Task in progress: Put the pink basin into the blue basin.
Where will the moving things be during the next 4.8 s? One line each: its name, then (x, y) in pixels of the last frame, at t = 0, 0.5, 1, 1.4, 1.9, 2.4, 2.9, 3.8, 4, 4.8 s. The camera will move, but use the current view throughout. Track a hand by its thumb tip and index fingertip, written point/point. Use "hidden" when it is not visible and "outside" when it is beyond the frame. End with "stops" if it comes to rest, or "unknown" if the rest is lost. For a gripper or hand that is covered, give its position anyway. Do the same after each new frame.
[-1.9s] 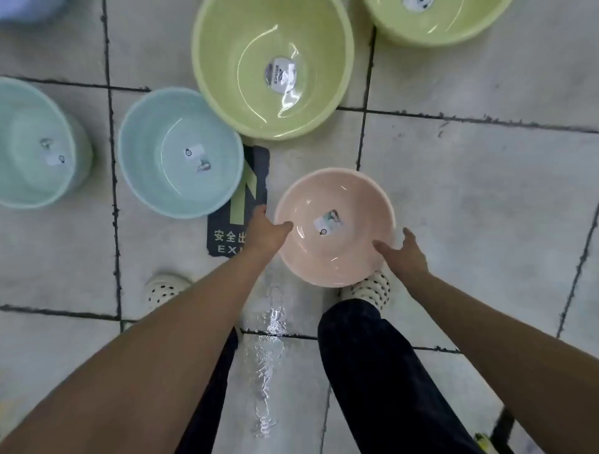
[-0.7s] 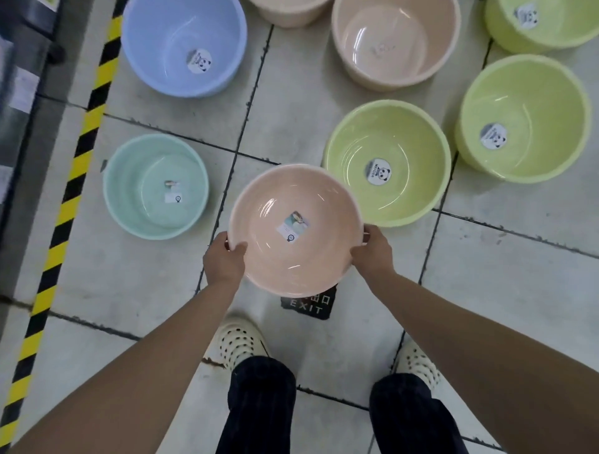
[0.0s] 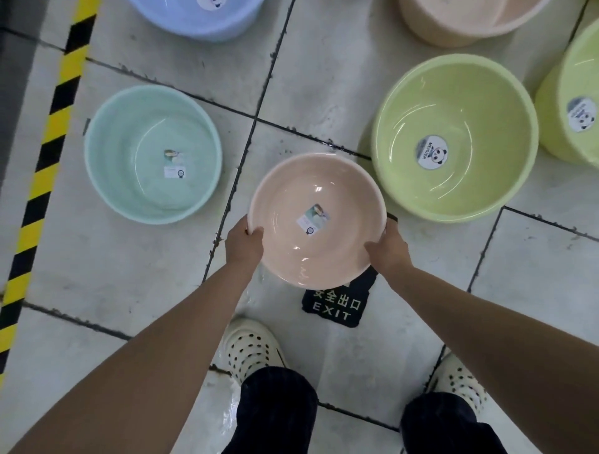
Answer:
pink basin with picture label: (316, 221) (281, 213) outside outside (73, 131) (139, 159) (152, 166) outside outside outside
left hand: (258, 231)/(260, 223) (193, 237)/(201, 220) outside outside outside (78, 182)/(74, 173) (95, 181)/(88, 184) outside outside outside
right hand: (375, 245)/(379, 223) (368, 224)/(377, 186) (166, 35)/outside outside (153, 106)/(170, 101) (196, 160)/(203, 151) (203, 165)/(212, 151) outside outside outside

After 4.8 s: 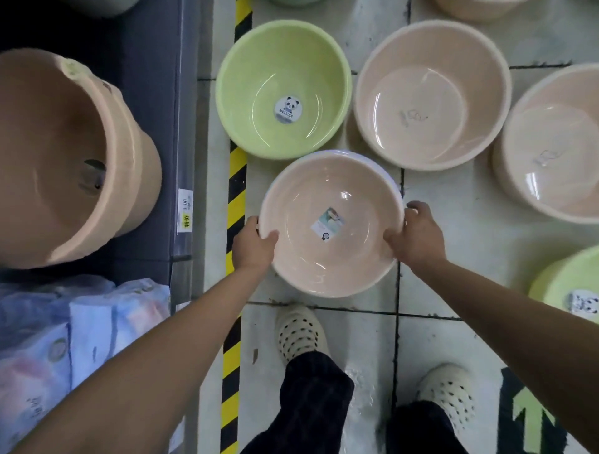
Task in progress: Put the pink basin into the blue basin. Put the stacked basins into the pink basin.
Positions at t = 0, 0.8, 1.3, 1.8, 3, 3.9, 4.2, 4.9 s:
pink basin with picture label: (331, 225) (332, 223) (333, 232) (291, 137) (275, 87) (278, 52) outside outside
periwinkle blue basin: (367, 159) (367, 159) (333, 231) (287, 128) (272, 82) (274, 41) outside hidden
left hand: (274, 232)/(267, 227) (278, 224)/(268, 203) (281, 238)/(272, 236) (207, 156)/(196, 157) (228, 114)/(224, 108) (195, 71)/(179, 71) outside outside
right hand: (390, 231)/(401, 219) (381, 227)/(401, 190) (387, 233)/(400, 213) (381, 116)/(402, 83) (320, 66)/(335, 63) (362, 29)/(381, 2) outside outside

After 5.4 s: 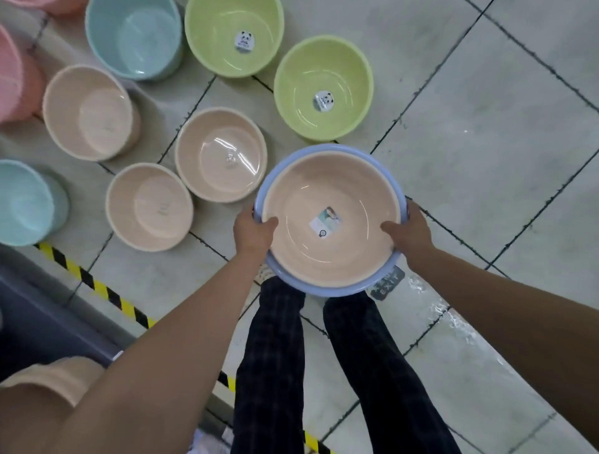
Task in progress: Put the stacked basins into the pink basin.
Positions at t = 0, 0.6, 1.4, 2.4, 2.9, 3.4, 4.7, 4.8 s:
pink basin with picture label: (330, 219) (321, 205) (322, 201) (317, 57) (322, 65) (325, 92) outside outside
periwinkle blue basin: (330, 221) (321, 205) (322, 200) (317, 58) (322, 65) (325, 91) outside outside
left hand: (274, 219)/(267, 210) (284, 204)/(277, 202) (288, 199)/(279, 191) (255, 59)/(249, 53) (277, 75)/(268, 74) (288, 102)/(282, 101) outside outside
right hand: (384, 224)/(396, 203) (359, 210)/(374, 195) (356, 207)/(369, 195) (372, 52)/(388, 32) (365, 56)/(372, 45) (361, 84)/(368, 70) outside outside

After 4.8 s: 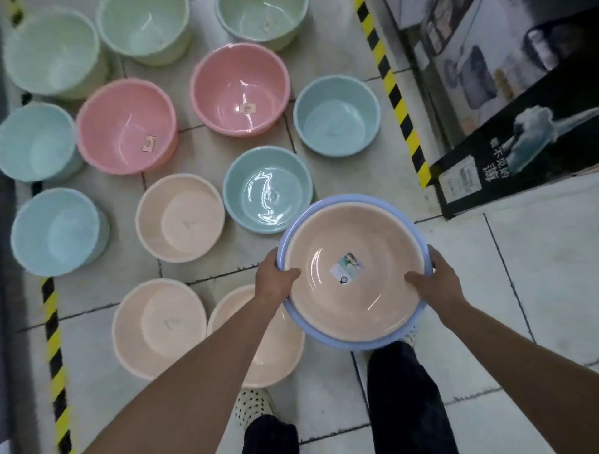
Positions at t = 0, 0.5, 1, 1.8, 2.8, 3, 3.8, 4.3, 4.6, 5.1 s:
pink basin with picture label: (355, 271) (354, 241) (350, 249) (348, 253) (236, 348) (243, 345) (253, 339) (199, 382) (106, 394) (116, 348)
periwinkle blue basin: (355, 272) (354, 242) (350, 249) (348, 253) (236, 348) (243, 345) (252, 338) (200, 383) (106, 395) (116, 348)
left hand: (298, 271)/(290, 255) (312, 252)/(306, 244) (316, 259)/(309, 253) (311, 260)/(305, 256) (202, 379)/(193, 373) (210, 376)/(204, 368) (226, 365)/(216, 361) (173, 422)/(165, 414) (69, 446)/(65, 435) (92, 394)/(84, 391)
right hand: (407, 274)/(420, 248) (394, 235)/(396, 221) (385, 246)/(388, 234) (380, 249)/(387, 246) (264, 324)/(263, 304) (271, 322)/(267, 306) (271, 319)/(275, 296) (221, 347)/(217, 319) (135, 358)/(138, 321) (141, 309)/(138, 284)

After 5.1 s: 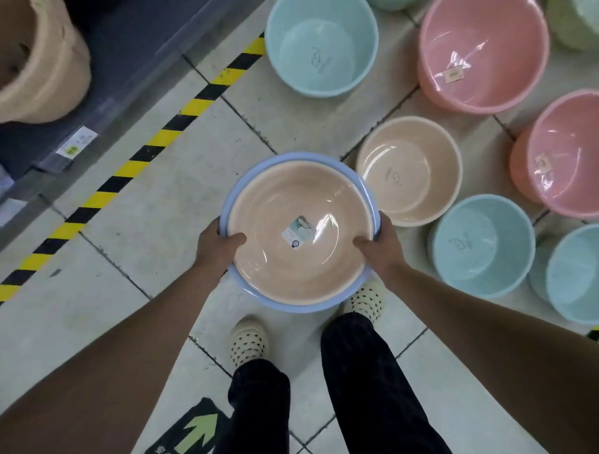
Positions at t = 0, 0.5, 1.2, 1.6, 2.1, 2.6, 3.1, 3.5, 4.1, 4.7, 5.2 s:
pink basin with picture label: (299, 232) (296, 222) (296, 223) (304, 220) (417, 173) (487, 163) (434, 163) (410, 171) (412, 169) (397, 73) outside
periwinkle blue basin: (299, 232) (297, 222) (296, 222) (304, 219) (418, 172) (487, 163) (435, 162) (411, 171) (412, 168) (396, 74) outside
left hand: (243, 238)/(238, 225) (252, 229)/(248, 221) (253, 225)/(245, 208) (260, 222)/(254, 210) (357, 155)/(356, 133) (438, 125)/(439, 106) (403, 128)/(408, 114) (383, 139)/(389, 125) (383, 138)/(390, 125) (346, 48)/(348, 38) outside
right hand: (357, 238)/(370, 210) (339, 228)/(345, 219) (335, 227)/(345, 213) (351, 225)/(358, 211) (480, 201)/(493, 179) (537, 197)/(537, 196) (462, 198)/(469, 201) (432, 205)/(444, 207) (439, 197)/(447, 197) (440, 92)/(459, 77) outside

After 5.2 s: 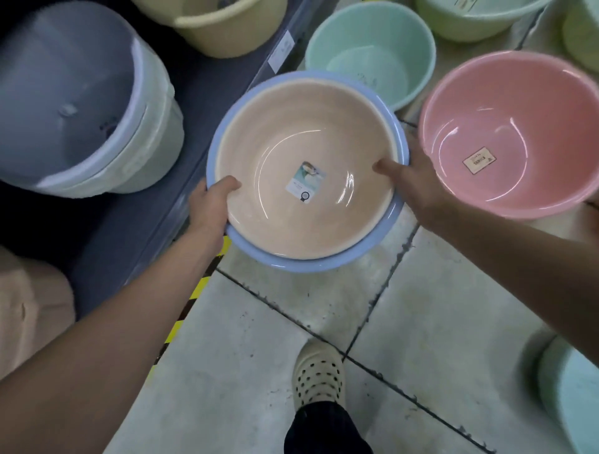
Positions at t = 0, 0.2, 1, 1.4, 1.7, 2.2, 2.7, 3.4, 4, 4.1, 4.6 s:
pink basin with picture label: (305, 168) (298, 169) (305, 204) (406, 248) outside outside outside outside outside outside hidden
periwinkle blue basin: (307, 171) (299, 172) (306, 207) (405, 250) outside outside outside outside outside outside hidden
left hand: (238, 187)/(235, 179) (239, 183)/(237, 178) (254, 218)/(251, 211) (328, 242)/(330, 226) (524, 288)/(529, 254) outside outside outside outside outside unknown
right hand: (375, 166)/(380, 133) (356, 167)/(360, 152) (358, 203)/(363, 177) (486, 279)/(501, 239) outside outside outside outside outside outside unknown

